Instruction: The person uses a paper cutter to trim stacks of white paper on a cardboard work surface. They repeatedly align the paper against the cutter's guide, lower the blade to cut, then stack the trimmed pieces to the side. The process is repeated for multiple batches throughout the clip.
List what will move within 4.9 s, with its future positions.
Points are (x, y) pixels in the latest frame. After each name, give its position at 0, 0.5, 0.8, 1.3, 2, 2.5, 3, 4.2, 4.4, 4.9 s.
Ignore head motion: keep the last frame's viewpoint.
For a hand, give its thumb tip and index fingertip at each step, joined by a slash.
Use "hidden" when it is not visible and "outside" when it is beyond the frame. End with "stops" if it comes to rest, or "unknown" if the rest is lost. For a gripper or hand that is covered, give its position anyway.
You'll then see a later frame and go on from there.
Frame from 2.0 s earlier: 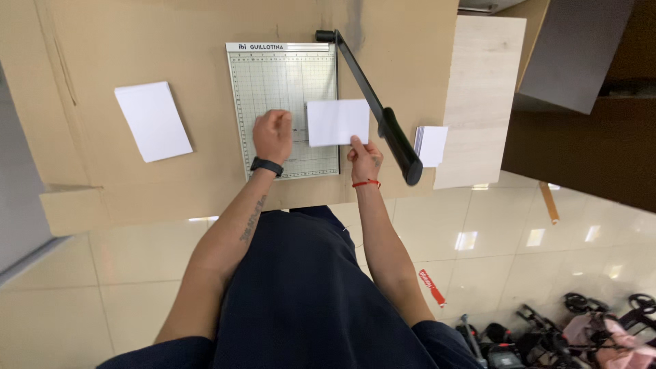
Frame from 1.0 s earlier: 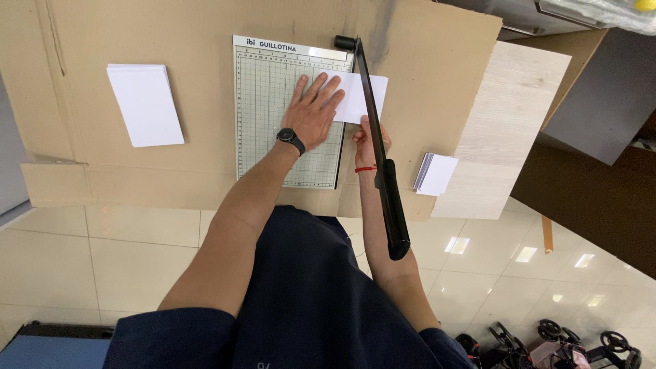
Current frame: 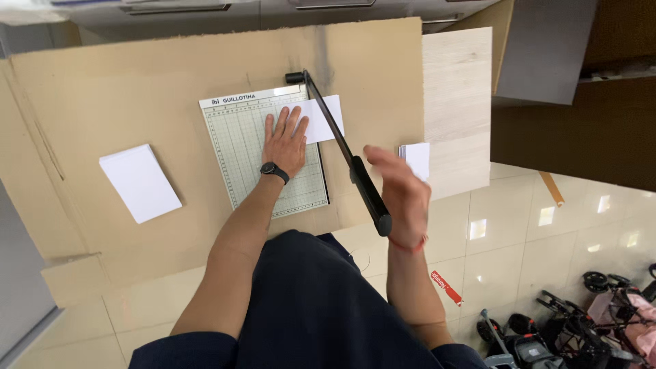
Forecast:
black paper cutter blade arm: (350, 157) (327, 162) (327, 161) (322, 156) (334, 162) stops
left hand: (305, 136)/(307, 118) (307, 136)/(309, 118) (312, 137)/(309, 119) (314, 137)/(310, 118) (313, 137)/(310, 119) (311, 163)/(315, 143) (250, 206)/(242, 224) (176, 244)/(176, 242) (174, 245)/(175, 243) (171, 247)/(172, 246)
right hand: (415, 192)/(375, 170) (333, 234)/(340, 225) (331, 235)/(339, 231) (327, 227)/(329, 228) (332, 155)/(330, 147) (331, 131)/(336, 132) (258, 218)/(268, 219) (158, 213)/(140, 197) (152, 211)/(132, 196) (148, 214)/(123, 196)

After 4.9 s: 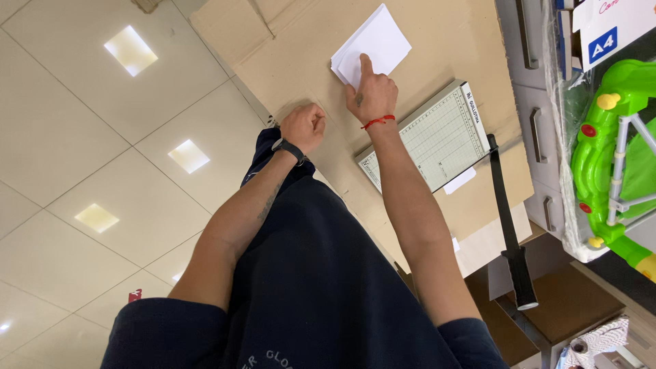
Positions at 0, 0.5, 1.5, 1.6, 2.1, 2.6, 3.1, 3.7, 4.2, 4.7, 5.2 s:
white paper sheets: (372, 46) (372, 46) (392, 122) (411, 139) (410, 169) (409, 184) (410, 177) (409, 184) (448, 180) (459, 179) (460, 177)
left hand: (319, 119)/(321, 120) (318, 119)/(320, 120) (372, 101)/(377, 102) (391, 119)/(395, 122) (401, 159)/(405, 141) (412, 173)/(410, 174) (406, 170)/(410, 169) (404, 168)/(391, 173) (456, 175)/(456, 176) (458, 177)/(467, 168) (457, 175)/(469, 164)
right hand: (352, 86)/(363, 57) (344, 85)/(363, 55) (421, 127)/(442, 113) (429, 151)/(431, 147) (410, 188)/(411, 185) (418, 194)/(432, 191) (416, 191)/(423, 185) (412, 202)/(412, 203) (444, 199)/(442, 201) (451, 192)/(449, 196) (453, 191)/(451, 195)

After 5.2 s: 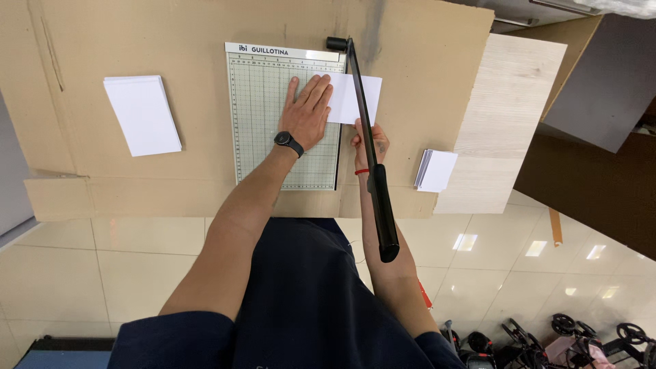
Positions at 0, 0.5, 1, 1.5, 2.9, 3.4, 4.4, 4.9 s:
black paper cutter blade arm: (371, 158) (371, 158) (371, 158) (347, 143) (357, 149) stops
white paper sheets: (350, 98) (348, 99) (350, 99) (355, 100) (361, 98) (357, 95) (372, 208) (305, 156)
left hand: (332, 106)/(333, 84) (341, 112)/(335, 86) (342, 113)/(337, 87) (343, 111)/(343, 91) (352, 136)/(361, 111) (369, 121)/(351, 93) (358, 210)/(363, 177) (284, 154)/(292, 147)
right hand: (356, 118)/(360, 123) (361, 119)/(363, 125) (364, 230)/(360, 196) (333, 215)/(334, 220) (365, 119)/(361, 123) (386, 176)/(383, 179) (378, 213)/(379, 215) (319, 161)/(319, 148)

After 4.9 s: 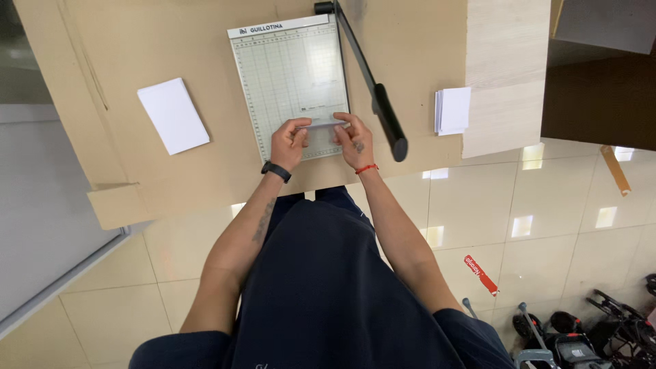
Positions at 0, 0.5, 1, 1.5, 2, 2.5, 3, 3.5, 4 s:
white paper sheets: (324, 124) (316, 125) (330, 135) (453, 113) stops
left hand: (304, 127)/(310, 118) (304, 127)/(311, 119) (318, 132)/(321, 130) (351, 143)/(349, 143) (337, 138)/(335, 142) (252, 162)/(254, 164) (202, 178)/(204, 176) stops
right hand: (338, 125)/(335, 112) (321, 126)/(319, 114) (341, 141)/(344, 150) (454, 124)/(449, 127) (376, 175)/(374, 182) (257, 164)/(263, 160) (199, 149)/(187, 137) (187, 141)/(174, 124) (186, 145)/(167, 125)

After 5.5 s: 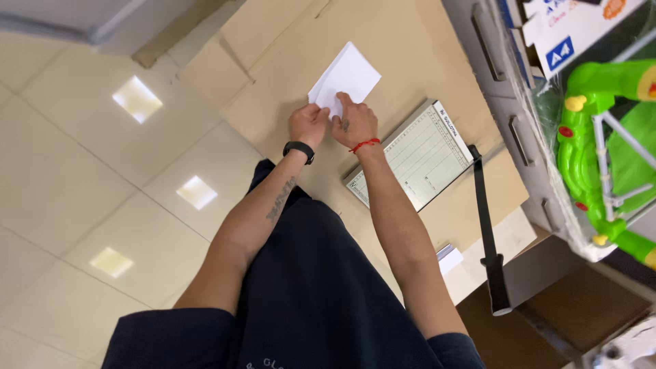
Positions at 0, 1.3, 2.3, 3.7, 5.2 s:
black paper cutter blade arm: (488, 238) (488, 238) (488, 238) (454, 222) (504, 247)
white paper sheets: (345, 81) (464, 196) (463, 193) (473, 201) (461, 196)
left hand: (326, 108)/(326, 110) (456, 199)/(466, 191) (453, 197)/(465, 186) (454, 200)/(467, 190) (450, 201)/(463, 189)
right hand: (334, 119)/(337, 97) (458, 212)/(457, 212) (459, 208)/(457, 209) (416, 268)/(414, 263) (452, 203)/(451, 202)

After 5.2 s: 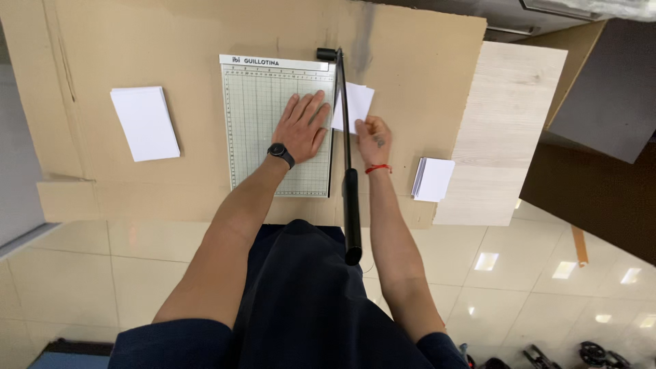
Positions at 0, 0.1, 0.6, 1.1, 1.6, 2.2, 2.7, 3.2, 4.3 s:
left hand: (329, 128)/(329, 103) (328, 128)/(330, 103) (322, 139)/(326, 116) (202, 201)/(206, 196) (153, 194)/(134, 182) (150, 196)/(131, 182) (149, 194)/(134, 179) (150, 195)/(133, 180) (155, 151)/(156, 151)
right hand: (357, 119)/(358, 118) (360, 118)/(367, 118) (333, 195)/(335, 191) (212, 180)/(217, 172) (162, 155)/(139, 133) (165, 154)/(136, 117) (167, 149)/(138, 112) (167, 152)/(138, 116) (178, 161)/(148, 120)

